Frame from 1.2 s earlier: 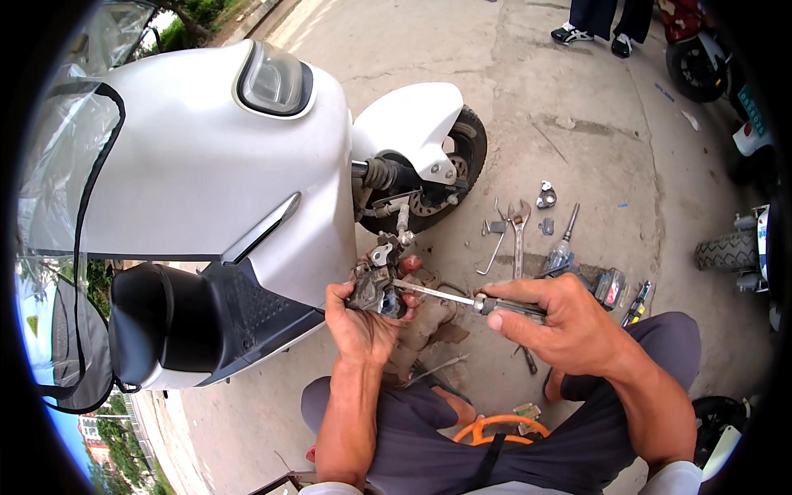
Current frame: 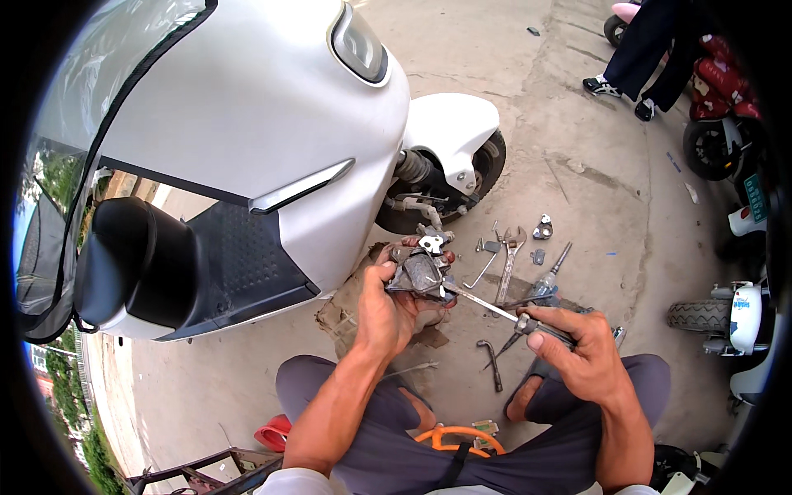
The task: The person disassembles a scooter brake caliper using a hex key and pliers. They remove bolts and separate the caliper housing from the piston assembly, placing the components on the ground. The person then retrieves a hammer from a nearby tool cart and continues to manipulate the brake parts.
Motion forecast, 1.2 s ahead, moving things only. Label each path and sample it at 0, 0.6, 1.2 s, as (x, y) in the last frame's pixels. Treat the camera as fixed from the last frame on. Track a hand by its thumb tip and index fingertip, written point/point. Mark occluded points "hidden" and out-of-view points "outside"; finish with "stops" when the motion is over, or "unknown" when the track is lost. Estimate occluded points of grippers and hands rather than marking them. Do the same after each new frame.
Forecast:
dirty metal brake caliper: (421, 270) (453, 257) (471, 254)
flathead screwdriver with dark handle: (517, 319) (535, 318) (517, 315)
left hand: (391, 264)/(422, 241) (429, 250)/(446, 233) (459, 253)/(456, 241)

